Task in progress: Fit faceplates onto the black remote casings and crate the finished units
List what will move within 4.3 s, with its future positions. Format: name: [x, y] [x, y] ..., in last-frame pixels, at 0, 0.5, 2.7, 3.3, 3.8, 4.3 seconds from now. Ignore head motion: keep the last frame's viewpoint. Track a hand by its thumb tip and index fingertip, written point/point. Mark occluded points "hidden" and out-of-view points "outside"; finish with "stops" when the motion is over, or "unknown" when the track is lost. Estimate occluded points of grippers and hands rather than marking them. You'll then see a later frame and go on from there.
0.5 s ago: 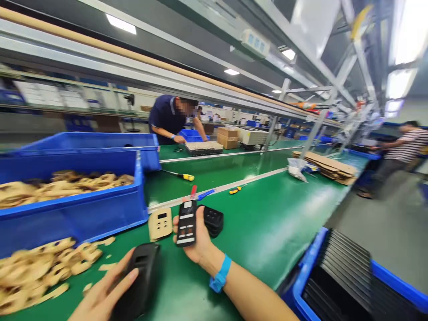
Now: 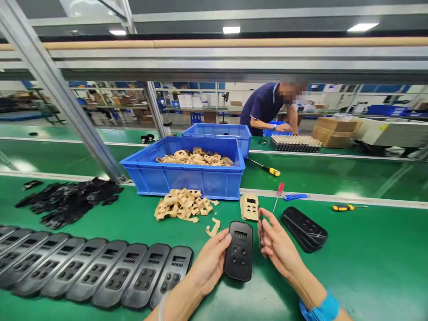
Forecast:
black faceplate: [260, 227] [241, 250] [278, 211] [305, 217] stops
black remote casing: [239, 251] [240, 252] [278, 215] [305, 220] stops
black faceplate: [250, 207] [250, 207] [250, 207] [249, 203] [240, 224] [237, 248]
right hand: [262, 219]/[259, 209] [248, 235]/[246, 223] [274, 227]/[278, 199] [249, 218]/[246, 210] [254, 217]/[249, 205] [231, 277]/[228, 232]

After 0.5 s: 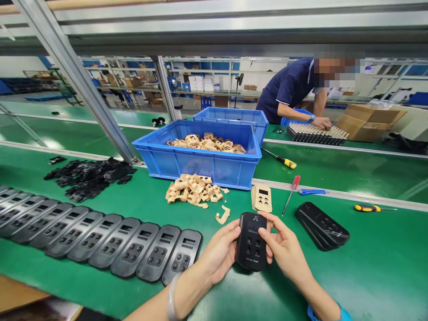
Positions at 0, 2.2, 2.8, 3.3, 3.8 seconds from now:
black faceplate: [253, 241] [295, 206] [326, 214] stops
black remote casing: [251, 243] [295, 210] [325, 218] stops
black faceplate: [262, 198] [262, 198] [261, 194] [251, 214] [249, 239]
right hand: [260, 227]/[258, 214] [288, 221]/[296, 193] [260, 209]/[257, 200] [267, 209]/[263, 197] [242, 267]/[240, 222]

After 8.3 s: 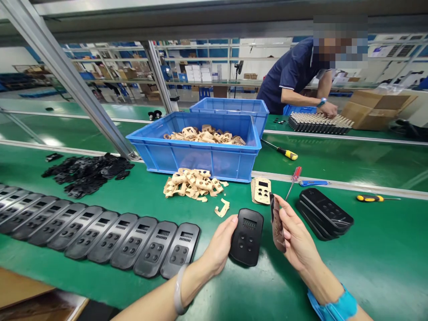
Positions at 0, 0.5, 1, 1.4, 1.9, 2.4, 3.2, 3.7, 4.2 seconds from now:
black faceplate: [276, 223] [273, 222] [261, 226] [273, 215] [257, 226] [247, 232] [247, 232] [248, 234] [250, 228]
black remote casing: [247, 237] [237, 228] [245, 230] [243, 229] [245, 232] [246, 234] [246, 234] [248, 236] [250, 231]
left hand: [240, 216]/[248, 216] [236, 215]/[238, 211] [238, 217]/[244, 210] [253, 241]/[245, 213] [241, 219]/[246, 215] [241, 218]/[247, 216] [242, 221]/[248, 215] [251, 236]/[249, 211] [265, 256]/[255, 214]
right hand: [279, 209]/[274, 197] [277, 209]/[271, 197] [269, 213]/[268, 200] [280, 205]/[280, 196] [268, 215]/[268, 201] [257, 222]/[256, 207] [255, 223]/[255, 207] [255, 224]/[254, 209] [258, 220]/[258, 208]

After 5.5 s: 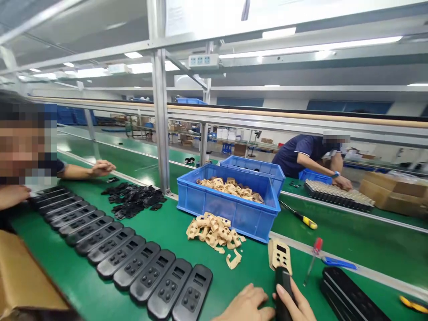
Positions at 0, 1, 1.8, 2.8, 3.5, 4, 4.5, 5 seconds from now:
black faceplate: [284, 292] [363, 289] stops
black remote casing: [282, 295] [362, 293] stops
black faceplate: [281, 255] [279, 252] [271, 296] [314, 269] [307, 290] [281, 286] [296, 277] [294, 280]
black remote casing: [193, 292] [193, 292] [193, 292] [193, 292] [259, 286] [264, 289] [265, 288] [260, 282]
tan backing paper: [281, 255] [279, 252] [257, 289] [219, 223] hidden hidden hidden hidden
left hand: [270, 320]/[273, 310] [262, 299]/[266, 281] [266, 283]/[257, 289] [228, 245]/[226, 234] [265, 298]/[256, 255] [261, 275]/[263, 273] [256, 293]/[274, 288] [260, 280]/[260, 267]
right hand: [275, 287]/[272, 275] [285, 268]/[271, 254] [267, 308]/[262, 274] [333, 267]/[315, 261] [329, 280]/[298, 261] [288, 274]/[285, 261] [305, 270]/[305, 261] [301, 270]/[301, 259]

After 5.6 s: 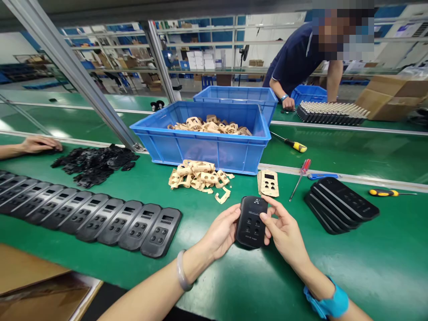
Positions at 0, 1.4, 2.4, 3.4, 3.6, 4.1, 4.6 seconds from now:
black faceplate: [252, 221] [251, 222] [254, 214] [330, 194] [317, 218] [346, 299] outside
black remote casing: [251, 223] [251, 225] [259, 219] [380, 212] [377, 245] outside outside
stack of black remote units: [338, 210] [338, 210] [338, 210] [338, 209] [334, 221] [387, 319] hidden
left hand: [244, 208]/[250, 206] [256, 230]/[254, 202] [257, 223]/[250, 213] [334, 189]/[333, 188] [341, 228]/[314, 193] [369, 311]/[357, 281] outside
right hand: [262, 214]/[263, 197] [256, 214]/[258, 200] [256, 211]/[261, 190] [334, 213]/[330, 180] [312, 261]/[358, 201] outside unknown

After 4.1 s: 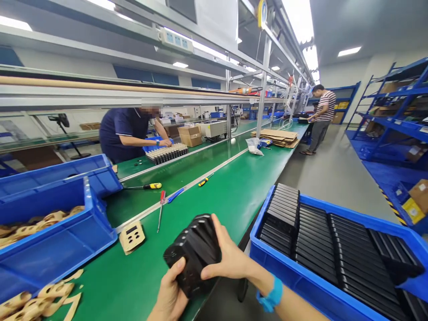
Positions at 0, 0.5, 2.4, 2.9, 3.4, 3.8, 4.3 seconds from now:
black faceplate: [183, 266] [219, 269] hidden hidden hidden hidden hidden
black remote casing: [185, 264] [220, 272] hidden hidden hidden hidden hidden
stack of black remote units: [197, 252] [263, 241] [316, 193] [315, 207] [315, 206] stops
left hand: [191, 258]/[197, 245] [224, 258]/[217, 230] unknown
right hand: [199, 286]/[214, 216] [272, 239]/[264, 214] [318, 199]/[316, 192] [318, 206]/[327, 202] [319, 206]/[328, 204] [303, 197]/[308, 187] unknown

